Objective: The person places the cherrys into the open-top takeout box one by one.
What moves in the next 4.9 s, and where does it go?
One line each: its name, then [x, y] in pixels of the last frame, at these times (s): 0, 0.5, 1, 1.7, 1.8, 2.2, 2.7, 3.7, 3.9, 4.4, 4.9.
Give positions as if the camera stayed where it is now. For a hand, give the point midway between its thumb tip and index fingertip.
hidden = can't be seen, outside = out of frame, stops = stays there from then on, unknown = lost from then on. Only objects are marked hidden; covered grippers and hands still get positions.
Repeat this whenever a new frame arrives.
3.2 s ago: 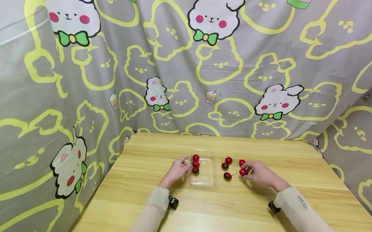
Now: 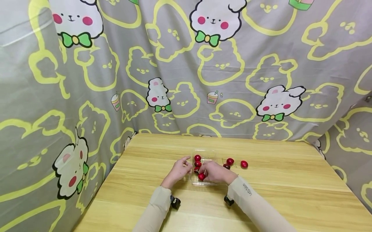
right hand: [202, 179] [202, 180] [201, 180] [204, 173] [207, 170] [226, 161] [244, 160] [242, 165] [241, 166] [244, 165] [247, 161]

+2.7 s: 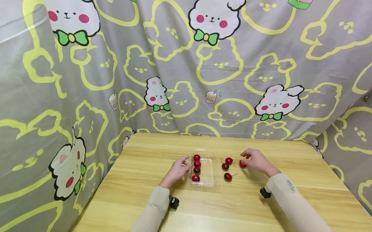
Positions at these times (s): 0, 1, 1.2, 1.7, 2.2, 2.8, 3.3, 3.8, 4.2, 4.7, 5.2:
red cherry: [242, 164] [242, 164] [242, 164] [244, 163] [246, 160] [239, 156] [234, 155] [227, 154] [221, 153] [217, 155] [215, 157]
right hand: [243, 159] [240, 165] [240, 165] [242, 164] [245, 161] [238, 157] [232, 155] [225, 155] [220, 155] [215, 156] [213, 158]

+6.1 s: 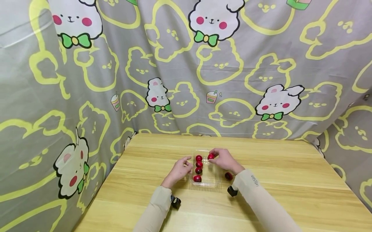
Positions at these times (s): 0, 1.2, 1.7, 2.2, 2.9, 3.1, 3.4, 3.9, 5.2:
right hand: [209, 158] [205, 160] [205, 161] [205, 161] [206, 160] [206, 160] [206, 159] [206, 159] [231, 157]

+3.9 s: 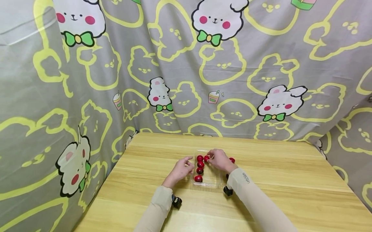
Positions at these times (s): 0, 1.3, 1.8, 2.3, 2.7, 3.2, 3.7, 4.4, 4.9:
red cherry: [232, 160] [232, 160] [232, 160] [231, 161] [233, 161] [235, 158] [234, 156] [227, 154] [220, 155]
right hand: [208, 159] [233, 158] [233, 161] [231, 162] [232, 163] [235, 159] [234, 157] [226, 156] [219, 157]

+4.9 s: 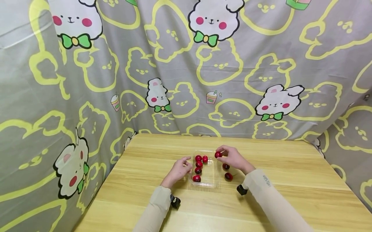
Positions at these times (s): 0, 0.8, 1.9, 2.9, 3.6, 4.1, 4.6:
red cherry: [218, 155] [211, 159] [207, 163] stops
right hand: [217, 157] [208, 161] [205, 165] stops

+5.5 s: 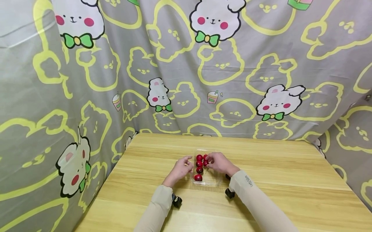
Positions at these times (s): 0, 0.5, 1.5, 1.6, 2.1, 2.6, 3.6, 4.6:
dark red cherry: [228, 177] [228, 177] [228, 177] [228, 177] [229, 176] [231, 175] [228, 165] [213, 161]
right hand: [207, 165] [211, 159] [229, 171] [229, 173] [229, 177] [230, 179] [226, 167] [211, 163]

